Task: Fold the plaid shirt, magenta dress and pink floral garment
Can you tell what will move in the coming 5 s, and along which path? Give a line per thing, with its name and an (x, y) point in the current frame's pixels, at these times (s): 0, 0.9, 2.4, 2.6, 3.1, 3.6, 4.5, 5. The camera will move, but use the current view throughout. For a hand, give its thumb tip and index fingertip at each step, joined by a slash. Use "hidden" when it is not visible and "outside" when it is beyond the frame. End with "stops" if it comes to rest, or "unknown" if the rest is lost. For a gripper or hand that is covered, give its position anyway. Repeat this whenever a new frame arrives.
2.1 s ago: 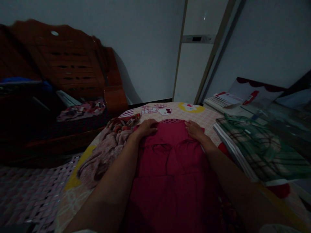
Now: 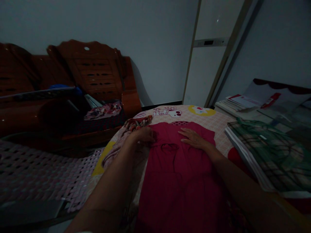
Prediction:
magenta dress: (182, 175) (183, 181) (183, 179) (183, 179) (182, 178) (183, 178) (182, 178) (181, 175)
left hand: (154, 143)/(150, 142) (158, 136)/(157, 134) (180, 140)/(188, 139) (182, 141)/(190, 140) (156, 126)/(154, 124) (156, 127)/(157, 122) (175, 136)/(179, 135) (178, 141)/(182, 134)
right hand: (181, 141)/(178, 133) (179, 147)/(174, 144) (181, 156)/(177, 157) (180, 157)/(177, 158) (179, 155)/(181, 159) (175, 153)/(183, 159) (181, 161)/(188, 164) (213, 139)/(217, 144)

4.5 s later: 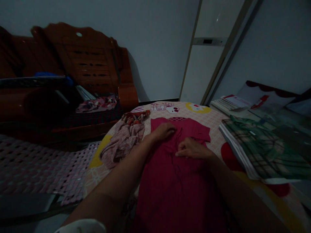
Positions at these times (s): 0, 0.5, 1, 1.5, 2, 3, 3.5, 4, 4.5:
left hand: (172, 131)/(176, 130) (175, 136)/(179, 129) (188, 147)/(190, 146) (189, 142)/(194, 140) (184, 129)/(188, 127) (175, 135)/(176, 134) stops
right hand: (178, 154)/(185, 157) (207, 135)/(211, 139) (207, 127)/(210, 128) (202, 123)/(204, 125) (210, 122)/(209, 122) (203, 127)/(198, 126) (195, 123)/(194, 124) (198, 121)/(194, 120) (196, 124)/(193, 126)

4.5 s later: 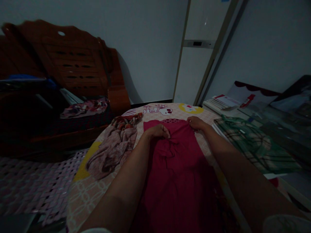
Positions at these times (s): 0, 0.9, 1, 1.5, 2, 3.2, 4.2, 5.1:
left hand: (169, 139)/(169, 138) (170, 136)/(170, 135) (170, 136)/(170, 135) (170, 134)/(172, 129) (163, 132)/(165, 128) (170, 125)/(169, 126) (162, 177)/(159, 172) (168, 166)/(165, 165)
right hand: (190, 125)/(187, 127) (176, 149)/(178, 149) (178, 150)/(178, 149) (177, 158)/(178, 156) (176, 156)/(178, 156) (185, 154)/(184, 155) (189, 179)/(193, 171) (192, 168)/(192, 166)

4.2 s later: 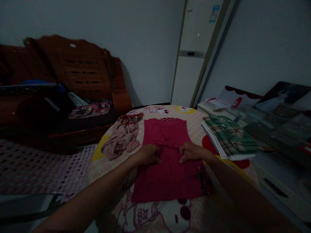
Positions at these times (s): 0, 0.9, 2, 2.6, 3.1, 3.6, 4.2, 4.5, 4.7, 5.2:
magenta dress: (167, 155) (167, 154) (168, 143) (168, 143) (167, 143) (168, 142) (167, 143) (168, 140) (169, 141) (170, 148)
left hand: (159, 162)/(157, 158) (163, 151)/(161, 152) (162, 126)/(163, 125) (158, 133)/(158, 126) (157, 129)/(153, 123) (146, 124)/(146, 122) (148, 124)/(147, 123) (150, 120)/(148, 118) (148, 131)/(148, 128) (144, 150)/(144, 150)
right hand: (180, 163)/(184, 157) (182, 153)/(183, 152) (174, 127)/(172, 124) (177, 134)/(177, 128) (180, 131)/(182, 126) (184, 126)/(186, 122) (184, 125)/(182, 123) (188, 122)/(186, 120) (193, 132)/(190, 127) (198, 147)/(194, 148)

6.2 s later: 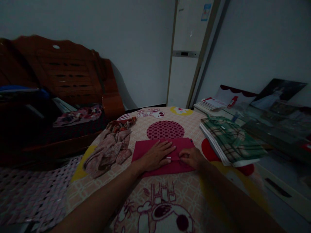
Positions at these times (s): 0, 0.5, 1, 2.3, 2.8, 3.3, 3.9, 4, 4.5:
magenta dress: (165, 156) (166, 156) (167, 156) (168, 156) (167, 156) (167, 156) (167, 156) (171, 151) (230, 131)
left hand: (171, 162)/(176, 148) (170, 163)/(176, 151) (171, 161)/(176, 149) (170, 160)/(175, 150) (149, 138)/(153, 134) (139, 147)/(137, 145) (142, 142)/(138, 143) (144, 137)/(140, 138) (202, 99)/(202, 98)
right hand: (182, 160)/(179, 159) (183, 149)/(177, 146) (189, 143)/(189, 140) (187, 139)/(188, 137) (185, 140)/(185, 140) (186, 142)/(187, 140) (187, 141)/(190, 141) (193, 139)/(197, 140) (255, 140)/(264, 146)

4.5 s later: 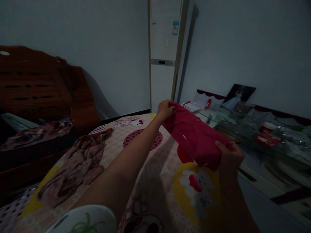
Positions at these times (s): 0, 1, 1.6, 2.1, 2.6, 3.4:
magenta dress: (194, 136) (200, 142) stops
pink floral garment: (75, 168) (59, 171) (64, 166) (86, 162) (124, 157) (93, 148)
left hand: (174, 107)/(174, 106) (110, 144)/(110, 137) (134, 142)/(137, 142) (147, 148)/(150, 149) (120, 145)/(119, 143) (103, 128)/(102, 125)
right hand: (216, 141)/(223, 145) (163, 154)/(160, 153) (141, 156)/(141, 147) (155, 145)/(153, 145) (162, 140)/(161, 140) (173, 131)/(176, 126)

